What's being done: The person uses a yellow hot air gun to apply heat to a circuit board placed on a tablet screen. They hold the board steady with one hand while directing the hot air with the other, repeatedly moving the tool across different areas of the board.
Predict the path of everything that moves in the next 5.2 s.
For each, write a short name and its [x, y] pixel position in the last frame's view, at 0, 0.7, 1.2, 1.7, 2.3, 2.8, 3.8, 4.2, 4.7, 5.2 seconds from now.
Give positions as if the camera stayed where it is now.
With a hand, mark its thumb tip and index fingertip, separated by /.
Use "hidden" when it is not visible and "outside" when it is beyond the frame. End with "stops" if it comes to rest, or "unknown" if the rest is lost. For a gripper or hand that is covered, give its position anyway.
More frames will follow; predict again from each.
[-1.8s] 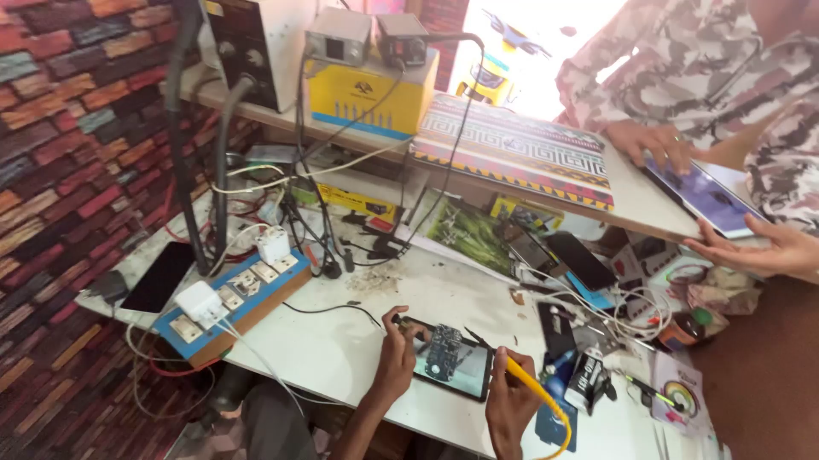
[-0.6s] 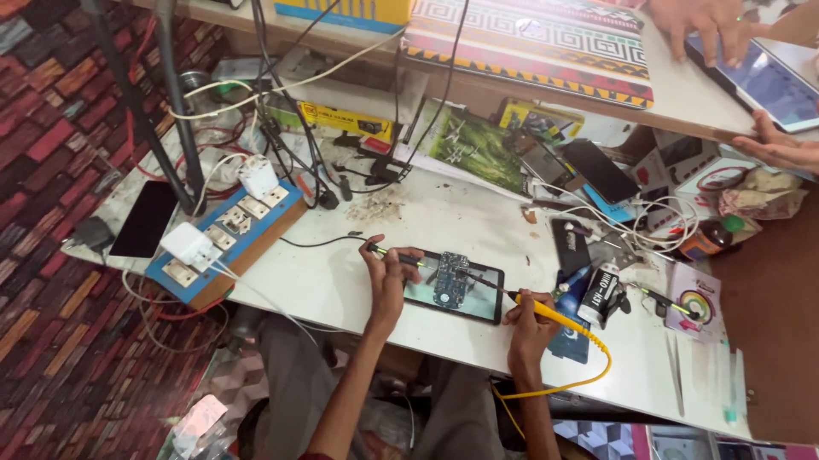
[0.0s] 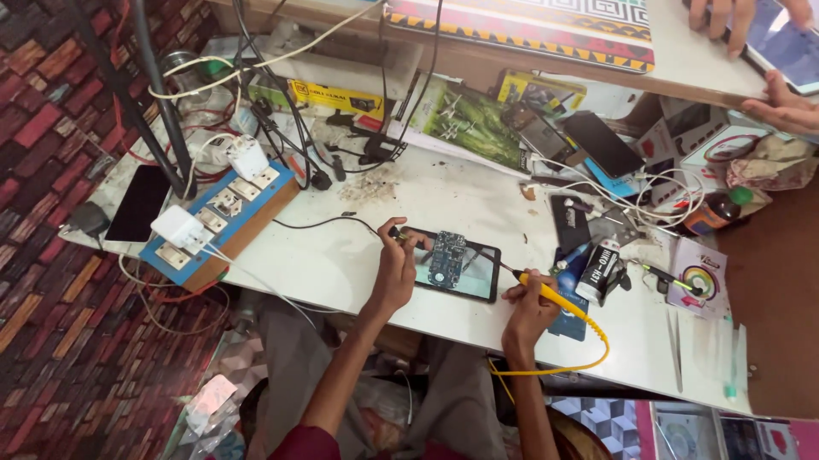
yellow soldering iron: [536, 285] [530, 284] [544, 288] [542, 287] [544, 290] [539, 287] [536, 234] [529, 264] [543, 272] [551, 282]
right hand: [536, 273]/[526, 277] [525, 269]/[518, 277] [540, 272]/[531, 277] [538, 272]/[529, 278] [542, 274]/[533, 282] [534, 272]/[527, 281] [516, 225]/[522, 240] [516, 246]/[520, 261] [533, 271]/[541, 261] [551, 269]/[542, 274]

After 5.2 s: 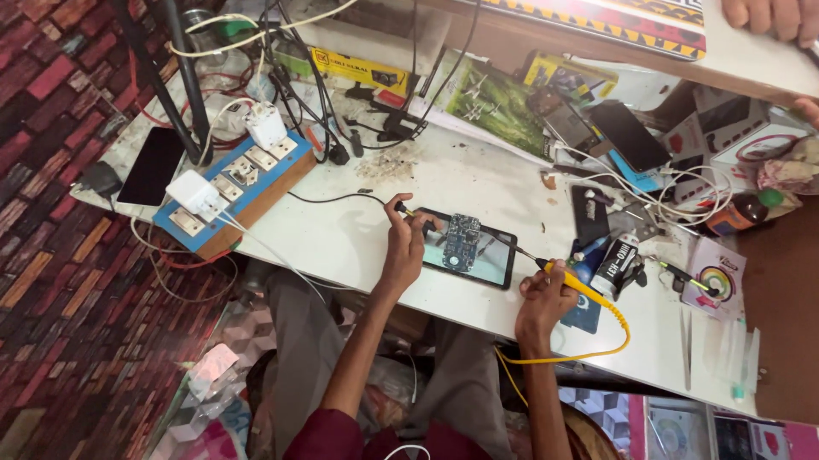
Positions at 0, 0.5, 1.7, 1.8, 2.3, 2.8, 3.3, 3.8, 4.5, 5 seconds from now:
yellow soldering iron: [561, 273] [551, 272] [548, 270] stops
right hand: [563, 261]/[552, 265] [549, 260]/[539, 264] [545, 257]/[539, 266] [545, 256]/[537, 264] [544, 255]/[538, 263] [545, 257]/[541, 265] [544, 258]/[539, 267] stops

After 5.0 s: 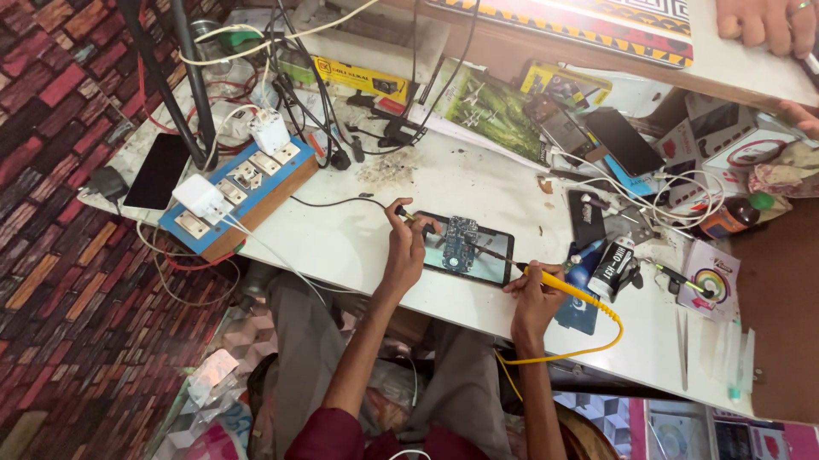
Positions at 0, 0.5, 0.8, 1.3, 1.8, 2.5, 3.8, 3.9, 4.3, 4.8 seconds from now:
yellow soldering iron: [541, 275] [550, 276] [546, 275] [545, 277] [550, 263] [528, 279] [539, 265] [539, 258] [548, 255] [545, 253]
right hand: [536, 262]/[534, 270] [547, 263]/[542, 271] [543, 262]/[540, 271] [540, 262]/[538, 272] [550, 258]/[545, 252] [522, 264]/[523, 269] [535, 252]/[527, 257] [535, 244]/[529, 250] [549, 242]/[538, 248] [546, 238]/[536, 247]

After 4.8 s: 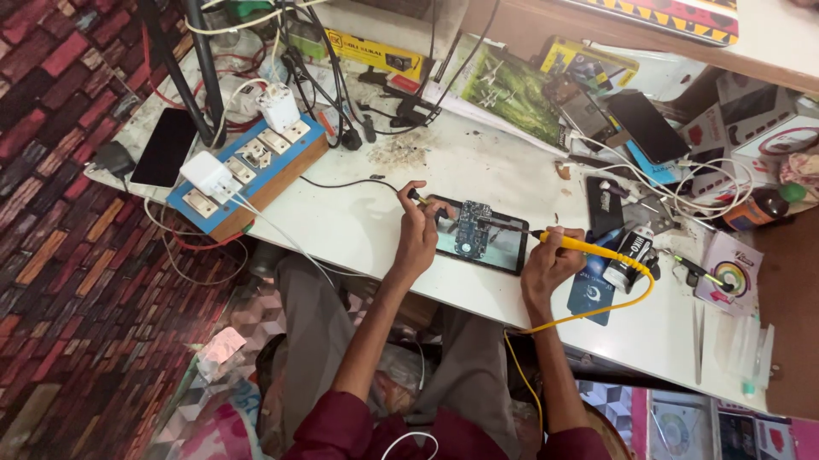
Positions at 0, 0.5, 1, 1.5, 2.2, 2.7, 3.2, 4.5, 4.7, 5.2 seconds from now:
yellow soldering iron: [558, 240] [562, 244] [560, 259] [555, 255] [550, 261] [553, 260] [558, 258] stops
right hand: [560, 225]/[548, 234] [564, 231]/[550, 239] [558, 242]/[547, 249] [554, 242]/[547, 249] [548, 246]/[540, 252] [552, 246]/[542, 250] [561, 246]/[547, 252] stops

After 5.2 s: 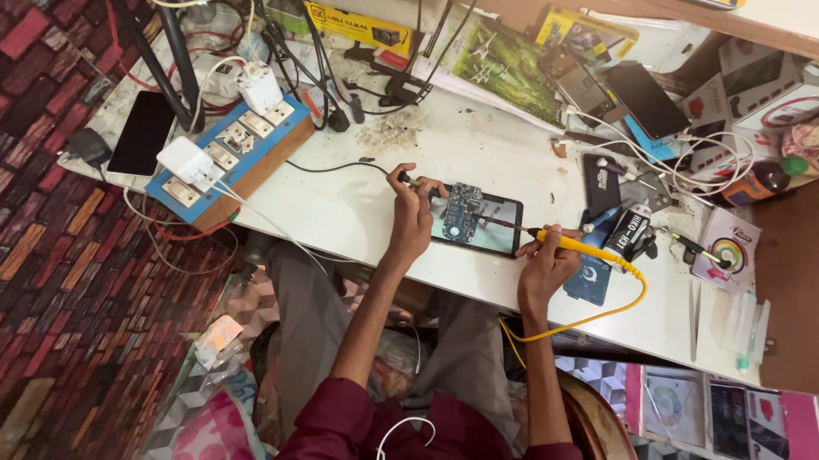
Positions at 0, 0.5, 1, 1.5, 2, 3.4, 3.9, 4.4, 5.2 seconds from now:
right hand: [559, 226]/[544, 234] [554, 222]/[539, 231] [542, 224]/[540, 232] [545, 223]/[539, 237] [550, 224]/[543, 235] [556, 229]/[544, 234] stops

